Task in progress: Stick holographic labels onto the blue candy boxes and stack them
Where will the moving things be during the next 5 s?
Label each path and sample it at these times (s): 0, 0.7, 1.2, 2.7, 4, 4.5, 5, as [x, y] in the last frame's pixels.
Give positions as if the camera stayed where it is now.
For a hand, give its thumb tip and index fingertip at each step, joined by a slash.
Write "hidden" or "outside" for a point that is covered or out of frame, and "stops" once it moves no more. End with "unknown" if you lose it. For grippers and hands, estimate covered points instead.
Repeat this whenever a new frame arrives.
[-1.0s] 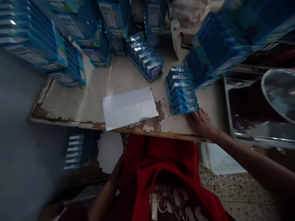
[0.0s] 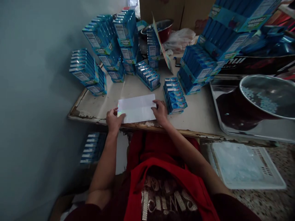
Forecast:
holographic label sheet with white backing: [137, 109] [132, 112] [134, 119] [141, 116] [134, 113] [137, 108] [137, 108]
holographic label strip: hidden hidden hidden hidden [130, 105] [158, 103] [172, 95]
holographic label strip: hidden hidden hidden hidden [140, 117] [168, 117] [180, 105]
right hand: [153, 108]/[152, 102] [148, 114]/[147, 106] [152, 105]/[150, 104] [150, 91]/[150, 90] [133, 104]/[137, 106] [161, 99]/[166, 104] [177, 93]/[180, 96]

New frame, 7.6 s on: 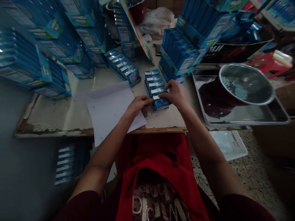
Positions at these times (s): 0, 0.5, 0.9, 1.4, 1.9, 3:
holographic label sheet with white backing: [113, 110] [113, 110] [123, 114] [122, 122] [121, 122] [108, 126]
left hand: [156, 99]/[151, 102] [105, 75]/[98, 75] [103, 111]/[95, 108] [104, 116]/[95, 110] [92, 113]/[94, 115] [84, 111]/[79, 108]
right hand: [160, 96]/[167, 90] [162, 94]/[168, 90] [142, 93]/[142, 89] [108, 109]/[104, 105] [102, 110]/[99, 108] [111, 115]/[117, 116]

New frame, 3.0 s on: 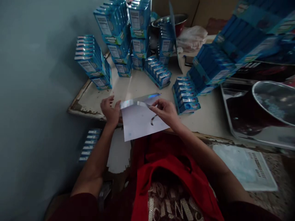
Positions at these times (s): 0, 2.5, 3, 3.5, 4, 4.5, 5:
holographic label sheet with white backing: [142, 117] [151, 109] stops
tray of six blue candy boxes: [186, 96] [187, 95] [184, 94] [175, 85] [164, 76] stops
tray of six blue candy boxes: [158, 72] [158, 72] [159, 71] [152, 71] [149, 71] stops
two-tier stack of blue candy box trays: [211, 69] [211, 69] [211, 69] [211, 69] [212, 72] [206, 75] [212, 102]
holographic label strip: [144, 104] [189, 105] [186, 105] hidden hidden hidden hidden
holographic label strip: [153, 120] [206, 118] [197, 118] hidden hidden [207, 108] [215, 106]
left hand: [121, 102]/[118, 98] [195, 102]/[185, 98] [167, 82]/[171, 72] [157, 75]/[160, 72] [217, 60]/[203, 58] [205, 73]/[204, 78] [203, 104]/[197, 99]
right hand: [149, 107]/[152, 109] [199, 103]/[195, 109] [194, 100]/[192, 108] unknown

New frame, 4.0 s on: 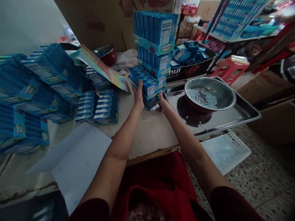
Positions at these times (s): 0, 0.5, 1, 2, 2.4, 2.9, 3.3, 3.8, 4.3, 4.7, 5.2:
holographic label sheet with white backing: [78, 161] [78, 161] [78, 161] [78, 161] [78, 161] [78, 161] [78, 161] [78, 161] [73, 170] [81, 171] [100, 166]
two-tier stack of blue candy box trays: [147, 87] [144, 92] [146, 122] stops
holographic label strip: hidden [157, 120] [155, 121] [140, 129] [128, 101] [127, 98] [129, 99] [132, 99] stops
left hand: [142, 80]/[135, 79] [138, 93]/[145, 94] [137, 130]/[136, 123] [137, 128]/[134, 126] [121, 98]/[117, 105] [122, 98]/[119, 101] [124, 100]/[122, 103] [131, 102]/[129, 107] [87, 125]/[78, 125] [86, 157]/[75, 149] [77, 156]/[77, 155]

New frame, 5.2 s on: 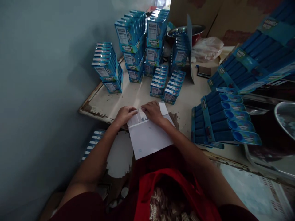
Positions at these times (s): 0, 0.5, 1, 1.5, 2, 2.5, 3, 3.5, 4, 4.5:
holographic label sheet with white backing: [150, 130] [153, 130] [154, 129] [149, 127] [161, 132] stops
holographic label strip: hidden hidden hidden [156, 111] [188, 119] [229, 99] [220, 97] [220, 97] hidden hidden
holographic label strip: hidden hidden hidden [171, 127] [201, 142] [219, 123] [233, 110] [234, 111] [256, 102] [238, 105]
right hand: [144, 109]/[141, 108] [146, 117]/[142, 116] [146, 113]/[145, 114] [161, 111]/[163, 114] [192, 117]/[195, 122] unknown

